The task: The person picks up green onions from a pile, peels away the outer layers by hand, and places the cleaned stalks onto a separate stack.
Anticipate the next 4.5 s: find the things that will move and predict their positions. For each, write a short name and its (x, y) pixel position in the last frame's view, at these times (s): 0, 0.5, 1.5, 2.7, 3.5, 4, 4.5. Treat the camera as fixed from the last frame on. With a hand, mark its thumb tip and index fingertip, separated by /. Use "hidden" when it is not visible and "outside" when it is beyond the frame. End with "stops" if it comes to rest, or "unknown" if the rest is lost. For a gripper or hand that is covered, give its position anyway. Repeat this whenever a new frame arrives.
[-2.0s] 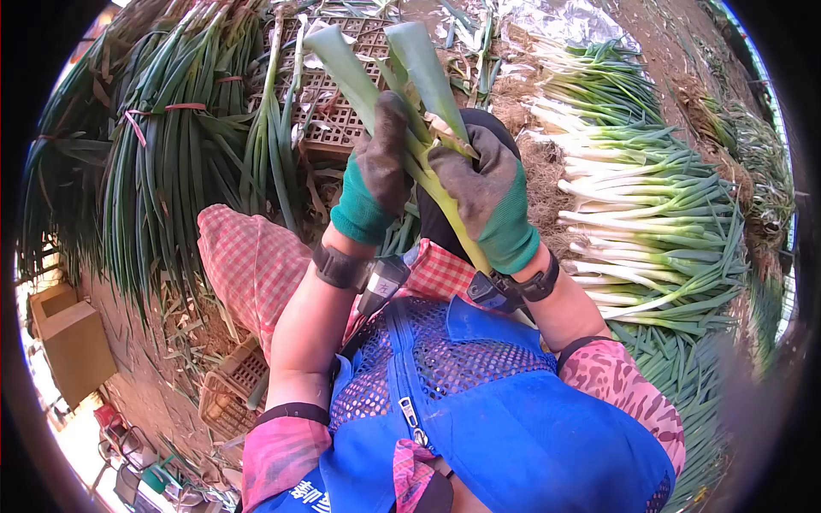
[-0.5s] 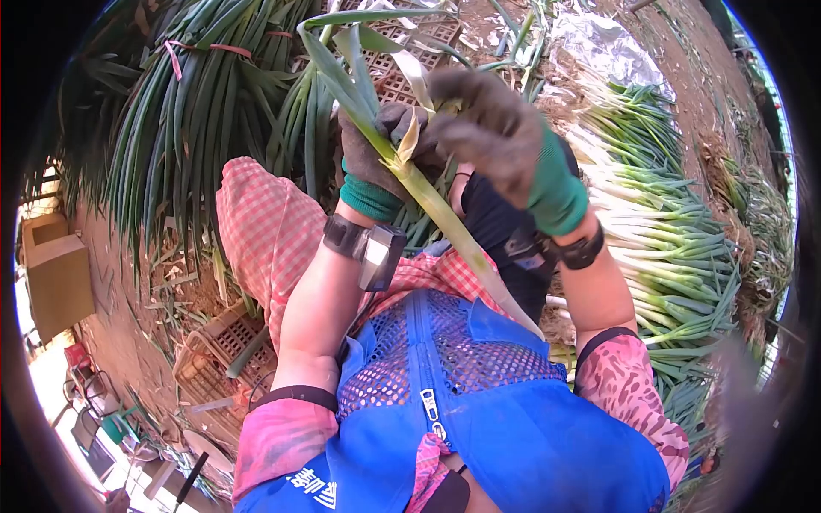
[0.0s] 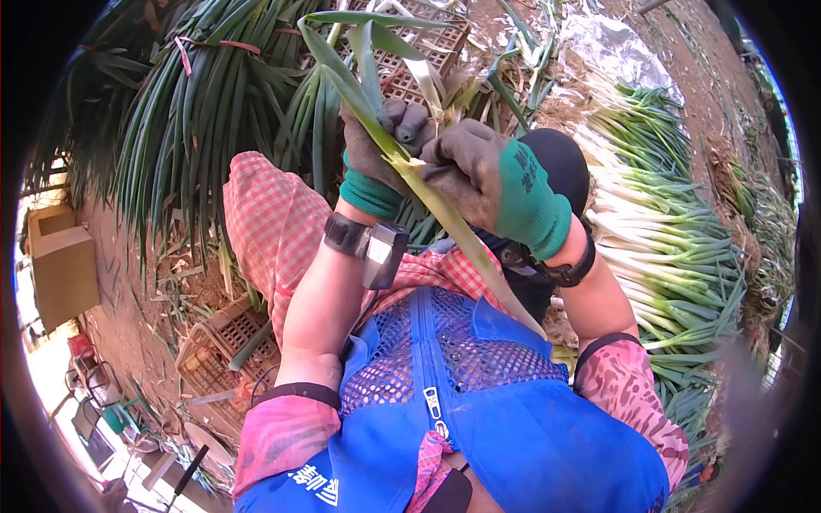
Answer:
single green onion: (434, 203) (412, 203) (384, 188) hidden hidden hidden hidden
left hand: (340, 92)/(381, 129) (319, 108)/(332, 128) (360, 276)/(374, 251) (135, 249)/(142, 242) (277, 51)/(285, 49) (305, 74)/(308, 71) (340, 88)/(339, 85)
right hand: (438, 177)/(442, 160) (528, 180)/(527, 152) (426, 169)/(419, 118) (486, 135)/(474, 133) (375, 84)/(383, 98) (451, 133)/(455, 135) (424, 139)/(431, 138)

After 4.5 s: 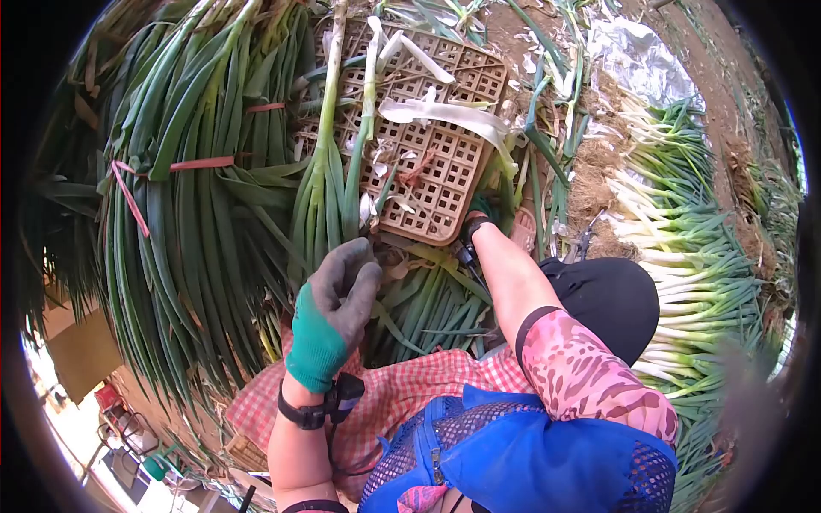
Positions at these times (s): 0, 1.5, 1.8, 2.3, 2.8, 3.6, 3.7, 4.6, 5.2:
bunch of green onions: hidden (438, 199) (338, 199) (343, 261) (318, 314) (352, 390) (362, 393) (371, 372) (357, 301)
left hand: (373, 270)/(366, 247) (421, 305)/(409, 271) (375, 303)/(341, 266) (371, 330)/(349, 298) (370, 356)/(355, 307) (325, 396)/(403, 360) (336, 399)/(416, 360) (319, 362)/(413, 351) (371, 318)/(384, 284)
right hand: (452, 204)/(459, 200) (458, 218)/(456, 191) (522, 213)/(498, 205) (507, 186)/(460, 181) (641, 187)/(537, 133) unknown

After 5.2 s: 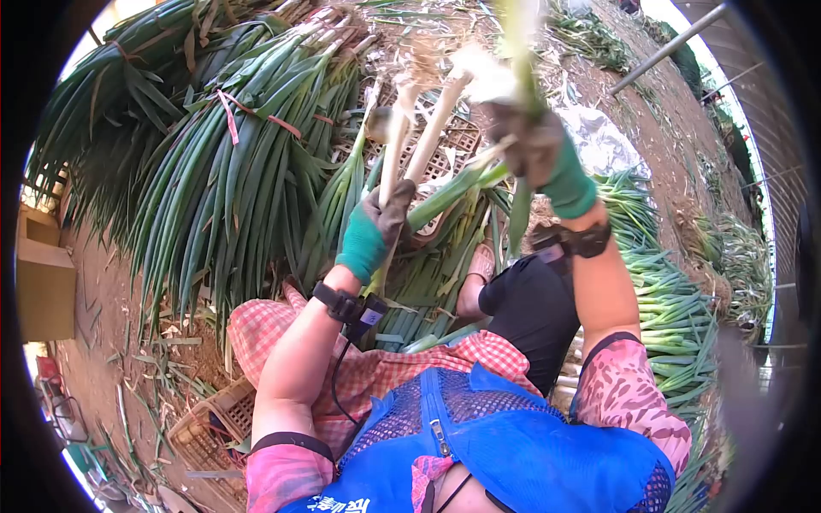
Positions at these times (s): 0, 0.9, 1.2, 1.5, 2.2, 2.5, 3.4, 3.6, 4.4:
bunch of green onions: (395, 192) (357, 193) (363, 188) (362, 186) (373, 196) (385, 202) (371, 187) (361, 184) (375, 175)
leafy green onion: hidden hidden hidden hidden hidden (463, 213) (491, 214) (491, 207) (430, 217)
left hand: (406, 193)/(409, 192) (381, 178)/(379, 187) (384, 188)/(385, 185) (383, 201)/(384, 194) (397, 203)/(388, 197) (406, 208)/(398, 201) (392, 188)/(390, 190) (382, 188)/(381, 189) (388, 169)/(396, 169)
right hand: (517, 113)/(496, 92) (468, 328)/(455, 321) (554, 71)/(551, 58) (488, 177)/(493, 172) (452, 243)/(452, 239) (443, 245)/(442, 228) (502, 179)/(500, 166) (509, 172)/(500, 161) (421, 232)/(414, 208)

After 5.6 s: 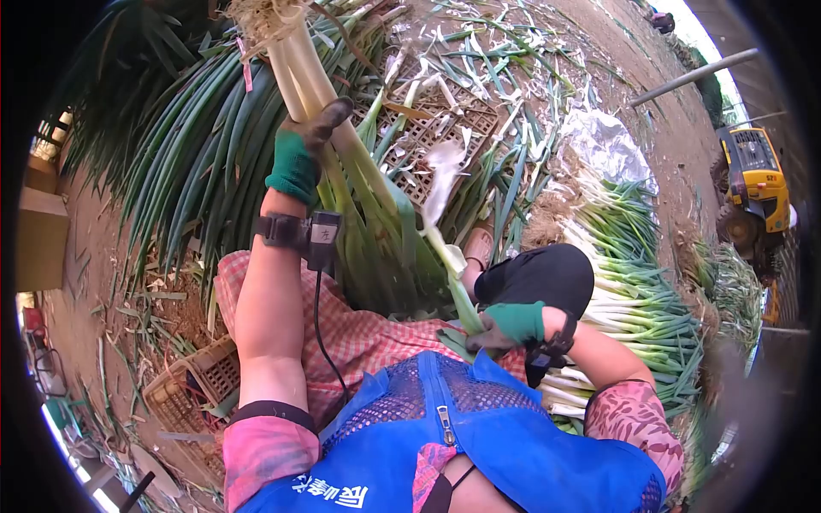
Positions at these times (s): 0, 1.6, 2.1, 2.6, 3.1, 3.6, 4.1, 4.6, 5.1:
bunch of green onions: (340, 154) (424, 153) (427, 154) (433, 155) (416, 163) (404, 158) (418, 169) (419, 180) (410, 172)
left hand: (349, 105)/(342, 107) (446, 173)/(407, 150) (450, 176)/(414, 156) (455, 176)/(421, 152) (442, 181)/(415, 160) (435, 163)/(425, 143) (452, 185)/(438, 164) (446, 200)/(438, 178) (438, 190)/(432, 172)
right hand: (468, 339)/(479, 339) outside (440, 71)/(440, 44) (517, 18)/(527, 1) outside (416, 109)/(415, 112) (527, 24)/(523, 17) outside outside

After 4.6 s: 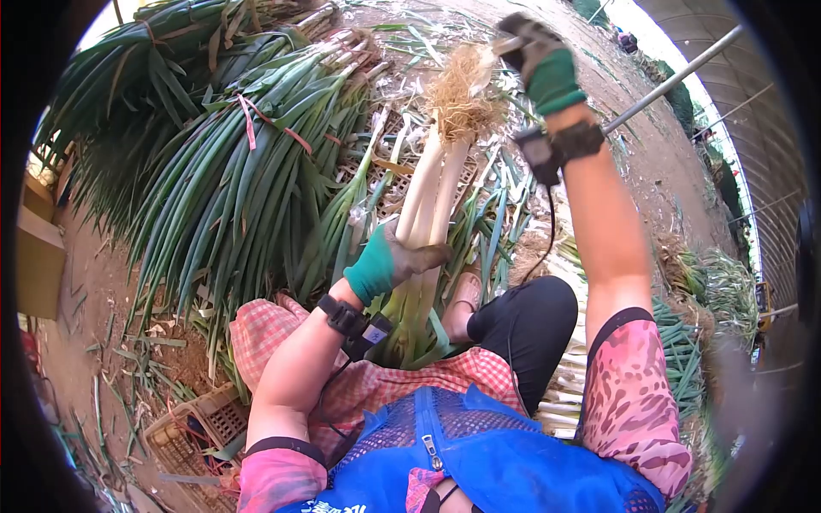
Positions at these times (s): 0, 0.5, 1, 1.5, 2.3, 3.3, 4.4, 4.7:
bunch of green onions: (421, 237) (413, 230) (398, 229) (427, 254) (602, 203) (588, 217) (628, 410) (617, 398)
left hand: (446, 254)/(437, 234) (439, 246)/(432, 229) (423, 229)/(416, 217) (452, 223)/(450, 208) (478, 243)/(492, 207) (505, 259)/(510, 246) (413, 289)/(409, 283) (404, 289)/(399, 287)
right hand: (512, 49)/(508, 39) (521, 42)/(516, 29) (516, 65)/(513, 58) (431, 169)/(401, 155) (711, 113)/(713, 107) (703, 102)/(721, 105) (624, 398)/(621, 402) (594, 388)/(595, 390)

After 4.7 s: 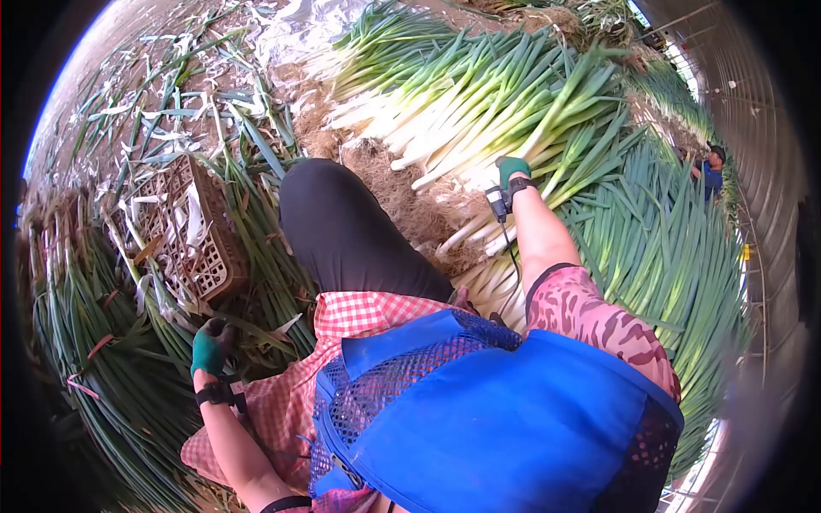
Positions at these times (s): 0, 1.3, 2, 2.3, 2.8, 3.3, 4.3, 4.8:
small bunch of green onions: hidden (241, 187) (251, 189) (189, 251) (186, 286) (172, 274) (196, 267) (153, 301)
left hand: (230, 325)/(230, 325) (199, 342)/(190, 332) (192, 329)/(182, 319) (180, 311)/(185, 304) (185, 310)/(196, 302) (180, 321)/(180, 306) (226, 318)/(196, 292) (177, 305)/(146, 295)
right hand: (496, 167)/(499, 166) (243, 220)/(246, 218) (232, 165)/(230, 165) (199, 292)/(210, 273) (253, 315)/(260, 292) (239, 226)/(245, 222) (172, 206)/(154, 204) (122, 283)/(133, 290)

